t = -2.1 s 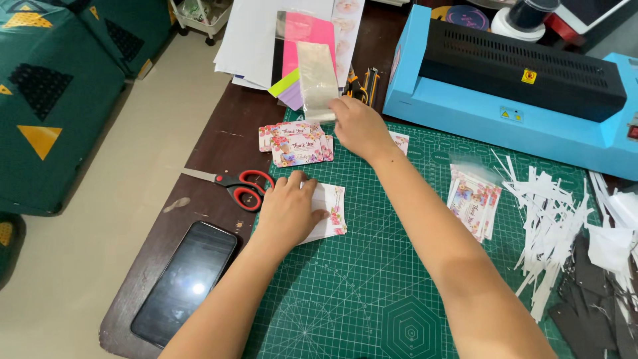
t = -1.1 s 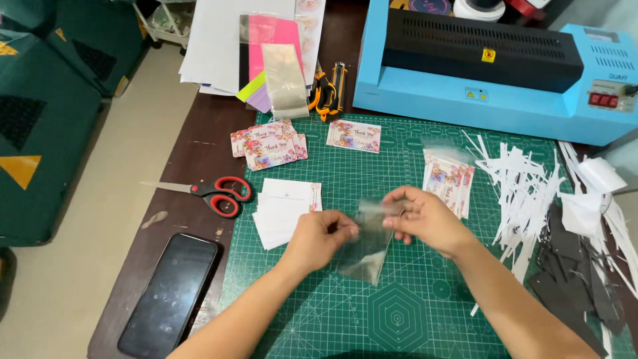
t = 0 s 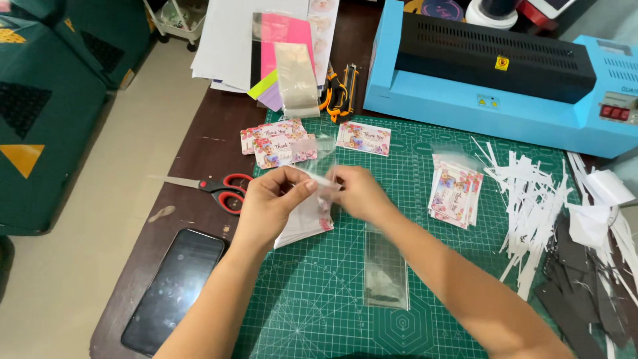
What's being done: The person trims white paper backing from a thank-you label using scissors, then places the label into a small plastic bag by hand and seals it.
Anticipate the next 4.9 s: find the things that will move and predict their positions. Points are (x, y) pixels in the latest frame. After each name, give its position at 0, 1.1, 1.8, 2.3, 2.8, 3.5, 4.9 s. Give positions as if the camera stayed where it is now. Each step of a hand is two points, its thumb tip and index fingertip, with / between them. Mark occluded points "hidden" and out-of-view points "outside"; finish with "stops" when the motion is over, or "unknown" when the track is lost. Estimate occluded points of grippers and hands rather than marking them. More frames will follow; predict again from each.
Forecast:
clear plastic bag: (317, 175) (316, 172) (351, 219) (344, 214) (339, 216) (341, 214) (346, 219)
white card with floral edge: (307, 209) (378, 167) (399, 148) (393, 168) (384, 159) (377, 169) (348, 185)
left hand: (319, 183)/(314, 182) (315, 184)/(311, 185) (351, 220)/(345, 226) (342, 201)/(349, 203) (340, 200)/(348, 198) (339, 200)/(346, 200) (339, 197)/(330, 198)
right hand: (317, 194)/(326, 187) (413, 178)/(395, 158) (426, 151)/(441, 127) (417, 159)/(420, 134) (414, 156)/(422, 136) (403, 161)/(407, 140) (362, 199)/(365, 194)

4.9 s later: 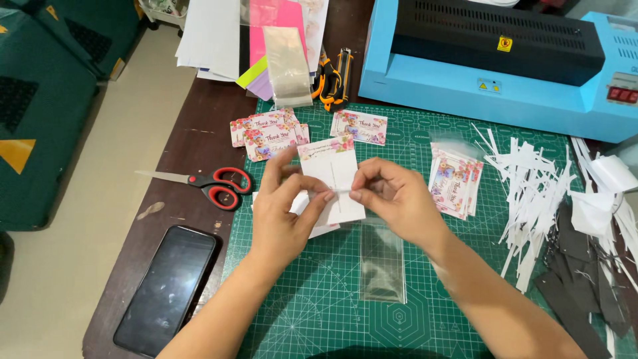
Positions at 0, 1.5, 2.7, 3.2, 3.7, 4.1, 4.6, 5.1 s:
clear plastic bag: (334, 214) (360, 219) (263, 155) (258, 154) (305, 179) (345, 207) (345, 213) (345, 206)
white card with floral edge: (332, 181) (359, 224) (263, 163) (259, 161) (305, 186) (340, 215) (339, 224) (337, 226)
floral thank-you label: (273, 141) (273, 141) hidden hidden (376, 160) (405, 145) (379, 174) (360, 187)
left hand: (326, 192)/(317, 193) (359, 222)/(346, 207) (255, 151)/(257, 155) (251, 148)/(255, 151) (301, 174)/(299, 181) (333, 207)/(329, 212) (340, 210)/(335, 219) (339, 203)/(337, 214)
right hand: (352, 193)/(354, 188) (379, 166)/(380, 166) (254, 135)/(252, 111) (259, 124)/(251, 99) (385, 148)/(384, 123) (434, 149)/(440, 126) (406, 167)/(404, 144) (409, 161)/(388, 161)

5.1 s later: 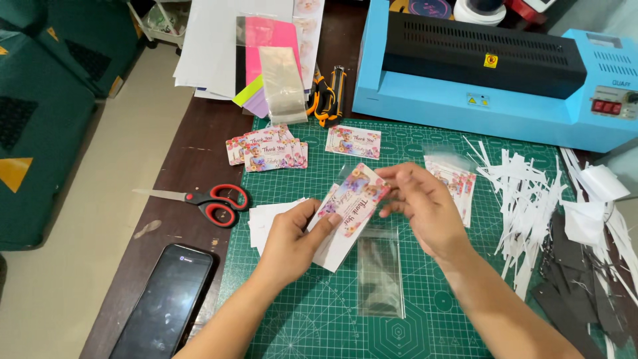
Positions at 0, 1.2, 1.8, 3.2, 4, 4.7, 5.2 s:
clear plastic bag: (341, 219) (353, 232) (350, 233) (349, 231) (353, 234) (445, 192) (445, 192)
white card with floral edge: (333, 239) (345, 252) (342, 251) (347, 235) (349, 238) (410, 211) (447, 194)
floral thank-you label: (355, 200) (362, 219) (353, 231) (346, 245) (348, 249) (443, 203) (443, 203)
left hand: (335, 216)/(333, 227) (342, 228)/(340, 235) (349, 231)/(343, 231) (348, 227)/(342, 226) (352, 228)/(346, 229) (382, 279)/(361, 223) (364, 275)/(360, 244)
right hand: (402, 174)/(382, 174) (398, 202)/(381, 183) (385, 215)/(376, 200) (380, 216)/(363, 212) (373, 224)/(361, 217) (368, 191)/(363, 173) (317, 224)/(307, 201)

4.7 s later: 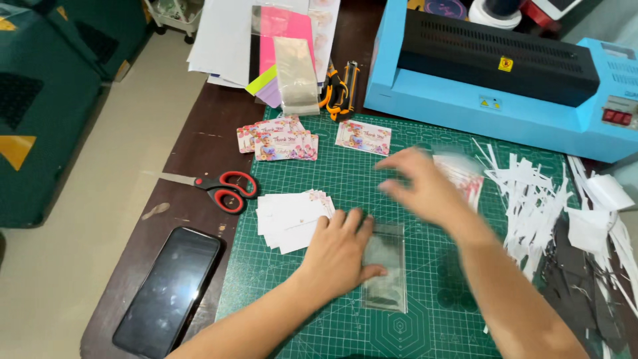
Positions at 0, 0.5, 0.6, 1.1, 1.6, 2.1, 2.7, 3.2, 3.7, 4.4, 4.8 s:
red and black scissors: (207, 183) (207, 183) (207, 183) (207, 183) (207, 183) (207, 183) (201, 183) (278, 144) (407, 251) (390, 259) (394, 258)
clear plastic bag: (385, 267) (380, 270) (378, 273) (383, 270) (390, 287) (383, 267) stops
white card with floral edge: (421, 207) (460, 193) stops
white card with floral edge: (297, 216) (297, 216) (300, 210) (308, 185) (385, 256) (374, 234) (383, 224) (363, 225) (332, 167) (354, 193) (359, 198)
left hand: (388, 273)/(369, 216) (370, 269)/(367, 238) (359, 258)/(364, 243) (365, 258)/(363, 256) (378, 254)/(379, 256) (367, 252)/(365, 228) (357, 245)/(353, 240) (353, 224)/(353, 215) (322, 190)/(328, 186) (344, 211)/(331, 235) (347, 215)/(334, 237)
right hand: (380, 184)/(375, 167) (326, 215)/(317, 192) (327, 211)/(323, 198) (343, 179)/(336, 159) (403, 228)/(394, 216) (521, 288)/(525, 285) (220, 198)/(220, 203) (291, 172)/(273, 144) (392, 290)/(389, 281) (372, 298)/(375, 284) (374, 294)/(379, 284)

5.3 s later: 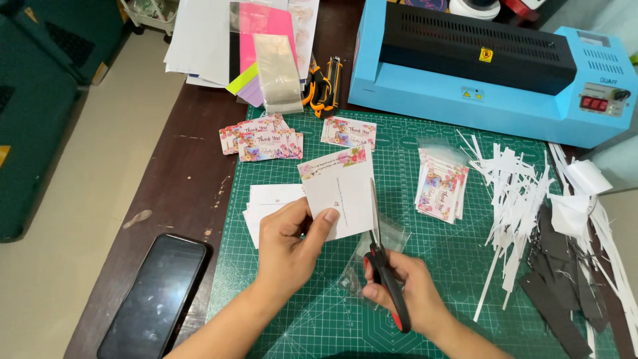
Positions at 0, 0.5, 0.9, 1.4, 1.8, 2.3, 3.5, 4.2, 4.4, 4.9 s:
white card with floral edge: (339, 194) (340, 194) (339, 194) (338, 194) (337, 195) (335, 191) (337, 197) (354, 209) stops
left hand: (330, 212)/(333, 220) (330, 212)/(319, 234) (330, 212)/(320, 233) (329, 212)/(322, 231) (329, 212)/(319, 235) (327, 209)/(306, 237) (328, 214)/(315, 240) (342, 225)/(315, 250) (344, 226)/(316, 251) (348, 227)/(316, 252)
right hand: (360, 289)/(365, 279) (361, 288)/(366, 278) (359, 287)/(367, 281) (358, 286)/(365, 276) (358, 284)/(367, 277) (360, 289)/(367, 284) (357, 285)/(368, 280) (364, 279)/(374, 277) (362, 280)/(373, 278) (366, 275)/(374, 275)

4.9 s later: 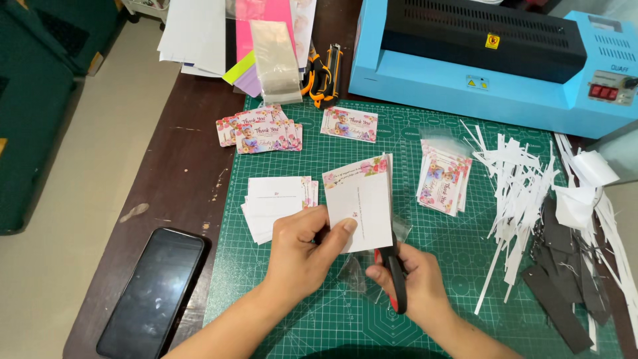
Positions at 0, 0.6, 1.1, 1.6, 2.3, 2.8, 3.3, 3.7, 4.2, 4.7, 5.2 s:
red and black scissors: (393, 242) (397, 187) (365, 154) stops
clear plastic bag: (367, 264) (367, 264) (367, 264) (367, 264) (367, 264) (379, 258) (366, 244) (362, 241) (346, 225) (345, 256) (346, 274)
white card with floral edge: (359, 204) (278, 149) (274, 151) (281, 151) (313, 165) (351, 196) (368, 233) (362, 220) (445, 176) (417, 224) (408, 252)
left hand: (349, 221)/(316, 246) (272, 162)/(287, 176) (269, 161)/(281, 176) (276, 161)/(286, 180) (305, 178)/(312, 174) (337, 208)/(338, 205) (368, 236)/(363, 239) (353, 215)/(359, 221) (348, 220)/(346, 225) (360, 247)/(349, 254) (361, 253)/(354, 260)
right hand: (367, 269)/(376, 269) (392, 217)/(410, 222) (385, 170)/(382, 156) (360, 187)/(349, 164) (527, 181)/(523, 180) (403, 235)/(409, 229) (405, 231)/(410, 235) (395, 210)/(388, 204) (489, 185)/(482, 158) (449, 216)/(437, 207) (426, 233)/(416, 232)

